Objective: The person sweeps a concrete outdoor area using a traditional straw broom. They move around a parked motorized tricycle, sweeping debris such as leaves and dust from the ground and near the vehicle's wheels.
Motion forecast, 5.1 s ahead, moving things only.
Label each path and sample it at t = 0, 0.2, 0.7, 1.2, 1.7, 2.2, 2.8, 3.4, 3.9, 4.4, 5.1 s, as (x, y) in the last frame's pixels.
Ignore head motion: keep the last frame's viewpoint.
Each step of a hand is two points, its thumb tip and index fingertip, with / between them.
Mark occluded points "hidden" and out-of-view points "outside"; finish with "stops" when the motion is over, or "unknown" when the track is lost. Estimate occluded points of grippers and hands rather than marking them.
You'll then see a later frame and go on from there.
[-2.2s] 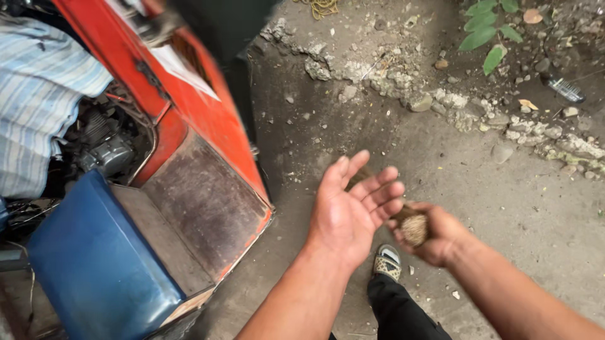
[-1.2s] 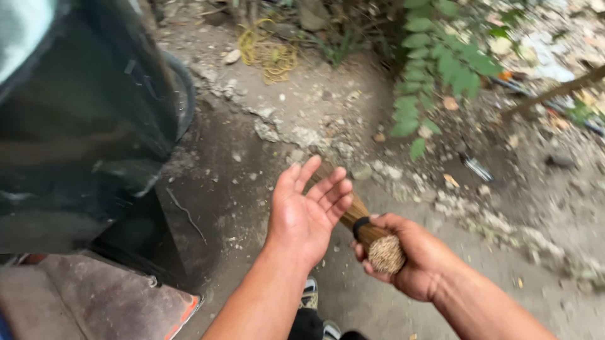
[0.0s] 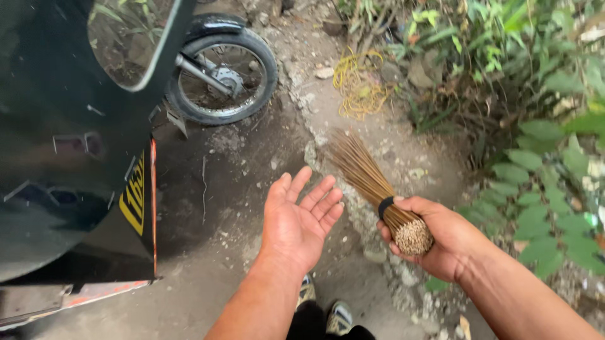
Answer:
straw broom: (378, 194) (363, 171) (327, 120) (327, 128) (322, 109) (341, 6) outside (334, 6) (331, 59) (317, 67) (323, 70)
left hand: (286, 176)/(309, 169) (277, 150)/(302, 144) (256, 117)/(278, 114) (264, 70)/(279, 71) (260, 78)/(275, 78) (291, 3)/(304, 4) outside (289, 2)/(300, 3) (283, 26)/(294, 26) (274, 44)/(284, 46) (262, 55)/(274, 55)
right hand: (402, 202)/(389, 209) (384, 175)/(374, 183) (349, 116)/(345, 126) (337, 124)/(339, 133) (329, 104)/(331, 112) (353, 10)/(352, 19) outside/(368, 3) (353, 23)/(354, 14) (354, 55)/(350, 57) (336, 63)/(337, 62) (349, 61)/(341, 60)

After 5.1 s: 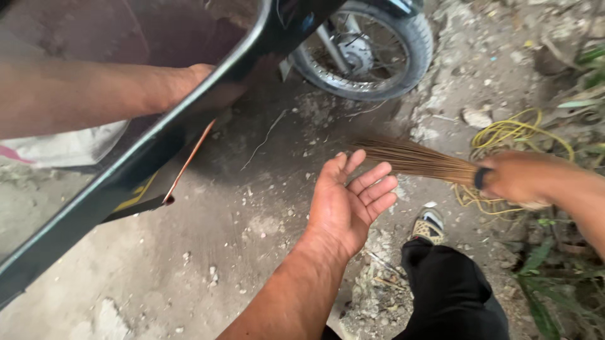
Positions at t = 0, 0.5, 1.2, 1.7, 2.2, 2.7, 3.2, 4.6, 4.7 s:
straw broom: (444, 168) (455, 204) (419, 228) (379, 233) (333, 216) (320, 334) (293, 283) (270, 263) (257, 307)
left hand: (339, 155)/(366, 151) (355, 175)/(385, 171) (326, 180)/(350, 173) (268, 218)/(295, 199) (190, 300)/(221, 273) (184, 323)/(218, 295) outside/(179, 326) outside/(174, 328) outside
right hand: (488, 193)/(481, 176) (486, 241)/(484, 222) (452, 254)/(445, 233) (405, 247)/(400, 235) (357, 239)/(356, 223) outside (303, 306)/(309, 306) (280, 278)/(285, 264) (270, 313)/(273, 294)

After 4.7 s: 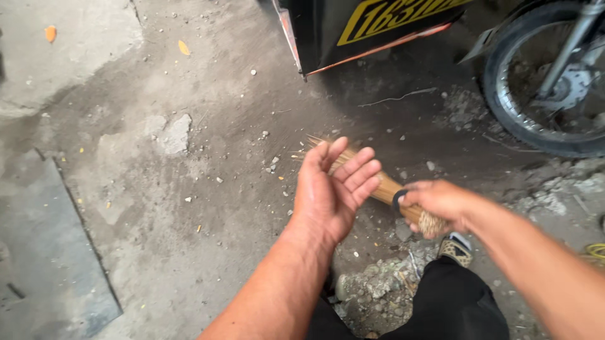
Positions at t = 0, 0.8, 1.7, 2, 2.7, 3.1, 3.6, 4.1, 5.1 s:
straw broom: (386, 190) (350, 210) (285, 200) (235, 190) (256, 191) (178, 221) (191, 203) (234, 212) (154, 205)
left hand: (325, 144)/(347, 140) (269, 163)/(297, 152) (165, 166)/(198, 149) (116, 174)/(149, 156) (105, 168)/(136, 150) (79, 187)/(112, 166) (77, 200)/(109, 179) (118, 167)/(150, 151) outside/(26, 202)
right hand: (403, 199)/(401, 193) (373, 229)/(366, 239) (283, 206)/(283, 216) (252, 209)/(252, 216) (259, 211)/(259, 215) (172, 207)/(167, 215) (194, 193)/(191, 203) (236, 222)/(236, 230) (180, 216)/(182, 227)

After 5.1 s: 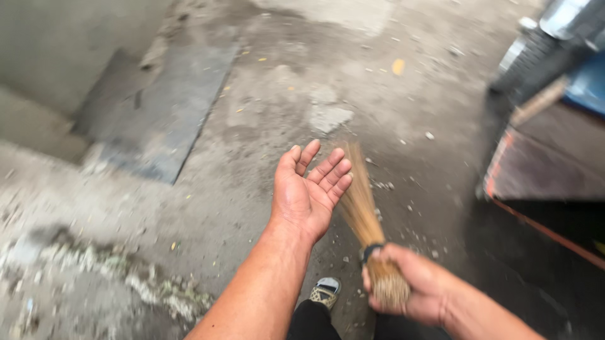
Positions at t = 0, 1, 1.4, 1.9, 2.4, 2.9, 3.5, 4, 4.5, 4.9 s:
straw broom: (366, 222) (335, 306) outside (379, 324) (399, 292) outside outside outside outside outside
left hand: (296, 150)/(318, 144) outside/(238, 325) outside outside outside outside outside outside outside outside
right hand: (379, 255)/(370, 262) (345, 288)/(349, 301) outside outside (413, 324)/(409, 320) outside outside outside outside outside

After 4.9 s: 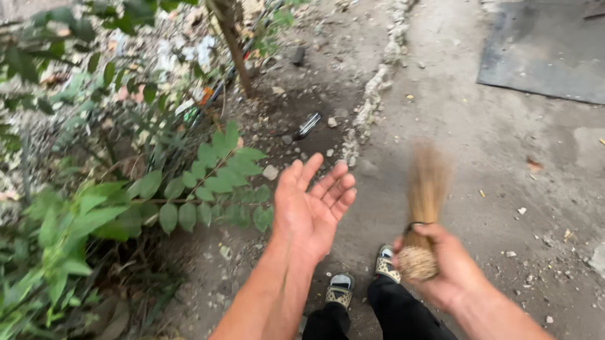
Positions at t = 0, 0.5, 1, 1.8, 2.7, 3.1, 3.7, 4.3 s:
straw broom: (423, 210) (436, 199) (380, 183) (249, 153) (237, 155) (228, 140) (235, 176) (241, 106)
left hand: (296, 163)/(320, 156) (313, 160)/(335, 151) (249, 154)/(276, 142) (151, 148)/(177, 132) (135, 130)/(155, 115) (120, 142)/(143, 125) (108, 155)/(131, 136) (120, 137)/(147, 119)
right hand: (418, 229)/(410, 232) (419, 223)/(414, 227) (387, 193)/(382, 199) (235, 139)/(235, 148) (220, 140)/(213, 155) (227, 162)/(226, 174) (224, 163)/(218, 170) (254, 99)/(251, 107)

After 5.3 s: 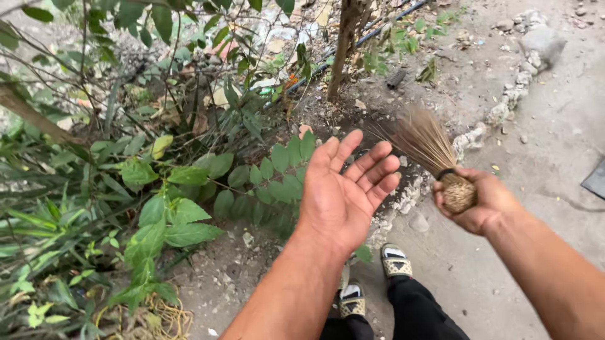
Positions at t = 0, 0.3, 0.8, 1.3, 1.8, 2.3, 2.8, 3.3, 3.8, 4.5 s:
straw broom: (436, 159) (447, 181) (430, 208) (401, 252) (496, 279) (511, 305) outside outside (584, 263) (576, 197)
left hand: (332, 142)/(358, 135) (324, 152)/(353, 145) (329, 179)/(360, 172) (361, 192)/(391, 189) (452, 222)/(479, 221) (527, 242)/(546, 239) outside outside (587, 89)/(599, 105) (588, 64)/(602, 83)
right hand: (458, 170)/(444, 174) (445, 191)/(436, 192) (430, 229)/(418, 229) (406, 273)/(393, 272) (495, 306)/(481, 303) (526, 328)/(507, 325) outside (603, 332)/(583, 326) (574, 268)/(559, 265) (573, 211)/(558, 209)

